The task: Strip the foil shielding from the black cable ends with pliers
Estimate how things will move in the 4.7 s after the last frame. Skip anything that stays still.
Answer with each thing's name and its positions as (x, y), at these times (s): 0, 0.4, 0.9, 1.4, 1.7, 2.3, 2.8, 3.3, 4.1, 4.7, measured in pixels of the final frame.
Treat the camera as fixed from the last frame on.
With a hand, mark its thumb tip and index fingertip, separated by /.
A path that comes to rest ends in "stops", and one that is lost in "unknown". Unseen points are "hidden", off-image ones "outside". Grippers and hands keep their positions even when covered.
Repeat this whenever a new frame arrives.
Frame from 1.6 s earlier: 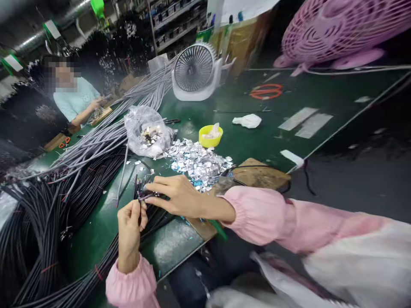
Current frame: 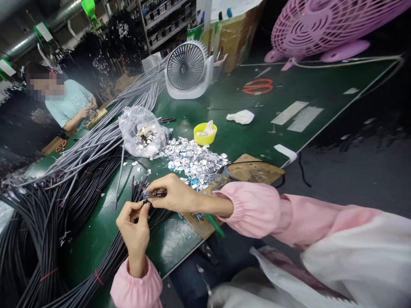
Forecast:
small dark pliers: (155, 193) (153, 207) (155, 195) (156, 195) (156, 193) (157, 197) (156, 197) (156, 183) (176, 150) (154, 197)
left hand: (147, 203)/(145, 209) (142, 201)/(142, 201) (138, 202)/(137, 199) (140, 201)/(137, 198) (140, 200)/(136, 201) (139, 205)/(142, 219) (150, 209)/(151, 213) (151, 210)/(147, 218) (145, 207)/(144, 215) (149, 203)/(149, 208)
right hand: (150, 198)/(144, 199) (147, 209)/(147, 209) (142, 196)/(137, 194) (143, 195)/(139, 194) (143, 192)/(141, 197) (143, 200)/(139, 203) (142, 206)/(156, 208) (142, 199)/(158, 200) (150, 162)/(159, 171) (153, 198)/(148, 197)

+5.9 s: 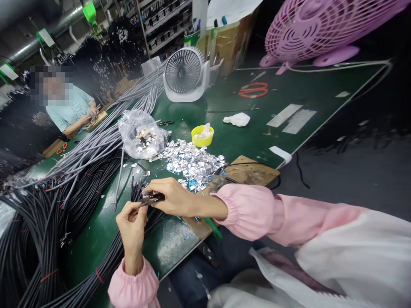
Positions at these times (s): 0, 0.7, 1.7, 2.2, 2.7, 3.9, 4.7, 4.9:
left hand: (146, 203)/(147, 205) (144, 205)/(142, 209) (139, 204)/(145, 203) (134, 205)/(138, 201) (131, 208)/(136, 203) (139, 205)/(137, 204) (137, 205)/(143, 208) (137, 203)/(142, 213)
right hand: (149, 198)/(145, 200) (143, 199)/(143, 197) (150, 200)/(152, 204) (144, 194)/(140, 196) (141, 198)/(135, 199) (142, 198)/(138, 202) (143, 196)/(138, 195) (143, 197)/(137, 196)

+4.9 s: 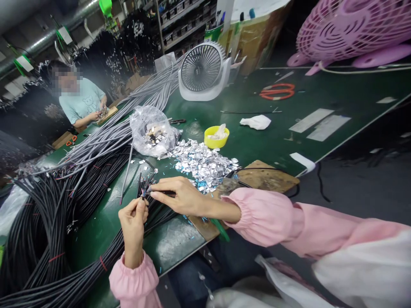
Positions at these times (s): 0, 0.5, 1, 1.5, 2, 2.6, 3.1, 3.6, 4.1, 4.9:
small dark pliers: (166, 193) (167, 195) (163, 200) (161, 191) (167, 217) (164, 178) (161, 201) (184, 151) (161, 184) (175, 169)
black cable: (142, 198) (139, 208) (148, 205) (149, 212) (152, 204) (149, 206) (150, 205) (149, 208) (153, 205) (152, 203)
left hand: (146, 197)/(149, 207) (141, 207)/(144, 219) (150, 204)/(150, 214) (153, 209)/(152, 218) (156, 205)/(156, 212) (153, 208)/(152, 214) (152, 205)/(154, 211) (154, 206)/(151, 213) (156, 205)/(156, 212) (152, 201)/(156, 209)
right hand: (151, 192)/(145, 191) (150, 198)/(146, 200) (156, 202)/(153, 205) (150, 210)/(161, 212) (157, 208)/(170, 208) (154, 180)/(168, 190) (154, 201)/(157, 206) (159, 170)/(168, 179) (151, 193)/(161, 199) (157, 171)/(163, 178)

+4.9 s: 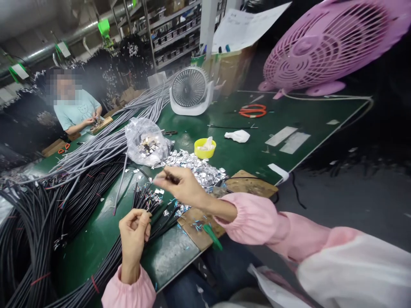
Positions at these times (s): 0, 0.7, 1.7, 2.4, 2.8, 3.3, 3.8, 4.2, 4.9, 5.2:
small dark pliers: (170, 177) (161, 199) (159, 206) (165, 179) (153, 193) (158, 199) (163, 183) (164, 214) (153, 193) (157, 195)
black cable: hidden hidden hidden hidden (137, 201) (141, 204) (145, 205) (156, 219) (151, 216) (143, 207)
left hand: (147, 210)/(151, 219) (145, 210)/(144, 220) (149, 213)/(146, 218) (162, 206)/(166, 205) (141, 201)/(140, 204) (145, 204)/(141, 205) (147, 204)/(150, 213) (163, 216)/(166, 220) (156, 217)/(152, 221) (145, 205)/(150, 214)
right hand: (152, 179)/(157, 186) (152, 202)/(148, 202) (155, 206)/(151, 211) (153, 177)/(162, 191) (147, 195)/(143, 187) (148, 197)/(146, 201) (152, 188)/(151, 184) (172, 213)/(175, 215) (158, 213)/(163, 211) (155, 206)/(158, 207)

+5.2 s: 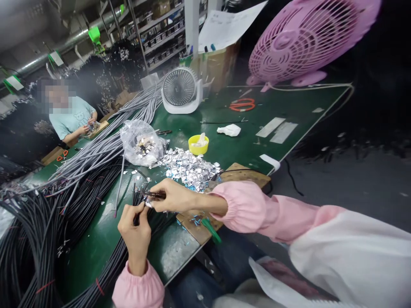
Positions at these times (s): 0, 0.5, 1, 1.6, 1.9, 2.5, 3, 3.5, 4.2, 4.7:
small dark pliers: (155, 195) (156, 194) (156, 199) (154, 185) (157, 196) (158, 200) (159, 200) (159, 200) (159, 199) (161, 194)
left hand: (144, 206)/(149, 214) (147, 205)/(150, 206) (151, 205)/(153, 209) (152, 210)/(151, 217) (142, 208)/(147, 215) (140, 211)/(142, 218) (139, 210)/(143, 223) (141, 210)/(143, 218) (143, 209)/(145, 212) (146, 208)/(151, 218)
right hand: (153, 206)/(156, 206) (148, 197)/(148, 201) (154, 203)/(150, 201) (152, 202)/(157, 205) (146, 206)/(159, 211) (147, 202)/(143, 207) (146, 203)/(144, 210) (147, 203)/(144, 207) (148, 200)/(143, 202) (146, 198)/(149, 201)

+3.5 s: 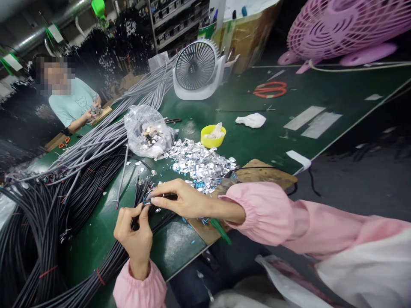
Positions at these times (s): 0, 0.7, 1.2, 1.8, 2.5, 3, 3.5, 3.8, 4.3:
small dark pliers: (164, 197) (165, 196) (167, 190) (163, 211) (161, 193) (163, 186) (159, 186) (162, 188) (166, 202)
black cable: (142, 208) (144, 205) (147, 205) (150, 210) (147, 204) (152, 206) (152, 212) (154, 211) (151, 208)
left hand: (143, 206)/(146, 214) (146, 205)/(148, 208) (150, 205)/(154, 214) (152, 205)/(157, 216) (150, 203)/(150, 216) (156, 206)/(157, 215) (154, 209)/(151, 221) (154, 210)/(154, 219) (153, 209)/(156, 210)
right hand: (151, 199)/(147, 203) (152, 196)/(146, 198) (150, 195)/(153, 197) (151, 206)/(166, 209) (154, 197)/(152, 199) (160, 198)/(167, 202) (157, 202)/(160, 208) (153, 197)/(156, 202) (159, 200)/(159, 204)

